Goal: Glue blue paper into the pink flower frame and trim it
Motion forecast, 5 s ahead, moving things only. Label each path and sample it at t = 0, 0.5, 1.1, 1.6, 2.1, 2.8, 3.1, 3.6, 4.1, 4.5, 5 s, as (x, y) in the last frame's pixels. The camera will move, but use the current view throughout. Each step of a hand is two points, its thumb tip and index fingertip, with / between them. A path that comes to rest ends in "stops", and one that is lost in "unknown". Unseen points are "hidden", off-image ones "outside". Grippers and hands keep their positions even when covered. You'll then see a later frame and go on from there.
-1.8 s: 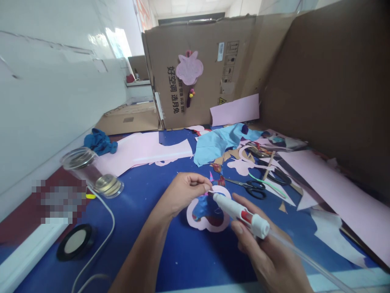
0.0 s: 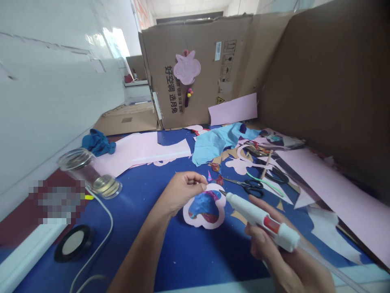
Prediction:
pink flower frame with blue insert: (205, 207) (204, 204) (207, 206) (210, 213) (215, 214) (213, 211) (211, 212) (213, 200) (181, 165) (136, 176) (142, 195)
white hot glue gun: (264, 221) (268, 212) (248, 178) (239, 181) (243, 179) (244, 178) (242, 178) (255, 180) (235, 184) (153, 201) (135, 191)
left hand: (210, 187)/(207, 186) (209, 188)/(202, 163) (214, 190)/(207, 164) (217, 196)/(213, 174) (222, 200)/(217, 175) (220, 201)/(218, 184) (217, 201)/(219, 186) (216, 191)/(210, 181) (177, 160)/(170, 157) (130, 163)/(122, 160) (138, 176)/(137, 174)
right hand: (255, 223)/(250, 200) (253, 214)/(253, 194) (232, 186)/(232, 180) (225, 189)/(226, 179) (227, 188)/(228, 183) (228, 188)/(228, 181) (226, 188)/(226, 182) (231, 183)/(231, 180) (222, 184)/(217, 182) (145, 208)/(149, 195) (172, 208)/(182, 184)

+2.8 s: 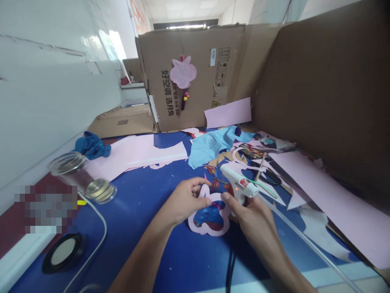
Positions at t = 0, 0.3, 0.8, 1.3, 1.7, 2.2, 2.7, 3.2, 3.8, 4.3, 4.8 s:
pink flower frame with blue insert: (209, 214) (208, 216) (209, 204) (177, 169) (131, 181) (137, 200) (182, 188) (188, 178) (184, 180) (186, 184) (185, 187)
white hot glue gun: (238, 181) (236, 182) (249, 183) (230, 187) (145, 210) (129, 197) stops
left hand: (216, 204)/(214, 187) (213, 205)/(215, 189) (212, 194)/(206, 184) (173, 164)/(166, 161) (125, 168)/(117, 165) (134, 181)/(132, 178) (186, 176)/(181, 171) (190, 166)/(184, 170) (186, 167)/(179, 170) (188, 170)/(183, 172) (189, 178)/(186, 174)
right hand: (223, 191)/(224, 184) (222, 191)/(221, 185) (226, 186)/(227, 183) (218, 187)/(213, 185) (141, 213)/(145, 200) (168, 212)/(178, 187) (188, 179)/(196, 150) (198, 168)/(202, 147) (197, 174)/(201, 151) (197, 175)/(201, 151) (194, 177)/(199, 154)

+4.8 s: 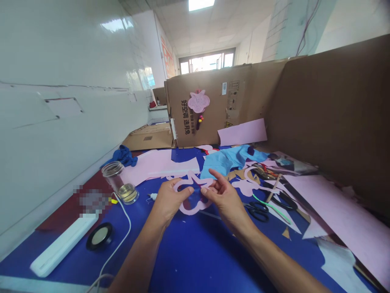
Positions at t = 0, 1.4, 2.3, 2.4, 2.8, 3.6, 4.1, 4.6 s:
pink flower frame with blue insert: (193, 195) (194, 205) (193, 184) (194, 185) (195, 183) (195, 183) (195, 188) (198, 191)
left hand: (197, 188)/(195, 185) (195, 186)/(191, 190) (187, 182)/(186, 190) (187, 182)/(188, 190) (186, 183)/(187, 189) (190, 191)/(186, 191) (189, 190)/(187, 193) (179, 180)/(185, 189)
right hand: (201, 188)/(208, 169) (197, 193)/(198, 177) (200, 192)/(202, 179) (197, 195)/(199, 182) (198, 195)/(199, 180) (201, 192)/(203, 178) (204, 186)/(208, 173) (206, 186)/(210, 173)

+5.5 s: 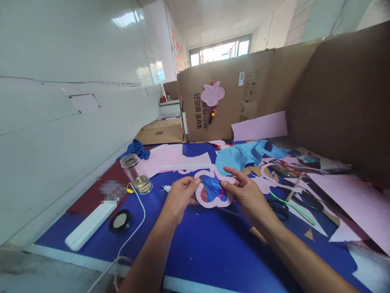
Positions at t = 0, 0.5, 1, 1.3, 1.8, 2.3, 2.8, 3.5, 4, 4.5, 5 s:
pink flower frame with blue insert: (213, 188) (206, 181) (208, 180) (206, 184) (215, 196) (216, 199) (214, 198) (215, 194) (210, 188) (213, 178) (214, 176)
left hand: (204, 179)/(201, 187) (196, 175)/(194, 184) (201, 183)/(198, 186) (200, 180)/(198, 182) (211, 188)/(206, 192) (217, 185)/(213, 188) (214, 182)/(210, 186) (214, 185)/(208, 187) (208, 178)/(203, 180) (222, 199)/(218, 191) (224, 197)/(221, 190)

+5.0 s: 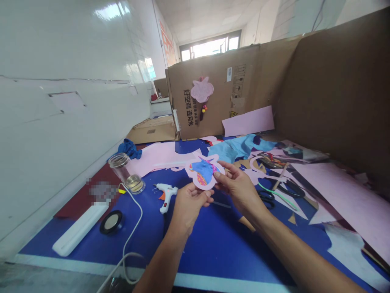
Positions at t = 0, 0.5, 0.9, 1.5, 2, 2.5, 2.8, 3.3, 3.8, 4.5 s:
pink flower frame with blue insert: (204, 172) (204, 171) (205, 169) (207, 169) (205, 171) (204, 178) (205, 179) (207, 177) (209, 174) (211, 177)
left hand: (214, 191)/(211, 185) (209, 189)/(209, 185) (206, 186)/(204, 184) (201, 182)/(199, 183) (199, 176)/(196, 177) (196, 177)/(193, 179) (200, 183)/(198, 182) (188, 172)/(186, 171) (161, 136)/(155, 135) (183, 153)/(183, 152)

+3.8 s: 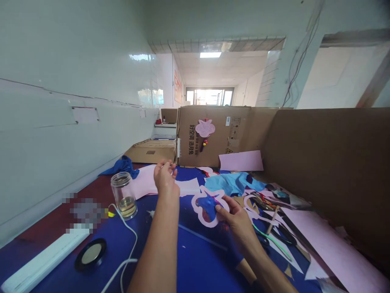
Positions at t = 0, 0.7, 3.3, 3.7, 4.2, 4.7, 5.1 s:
left hand: (171, 162)/(165, 160) (189, 182)/(189, 181) (204, 206)/(199, 207) (204, 205)/(200, 206) (209, 212)/(206, 209) (211, 212)/(208, 213) (210, 212)/(209, 211)

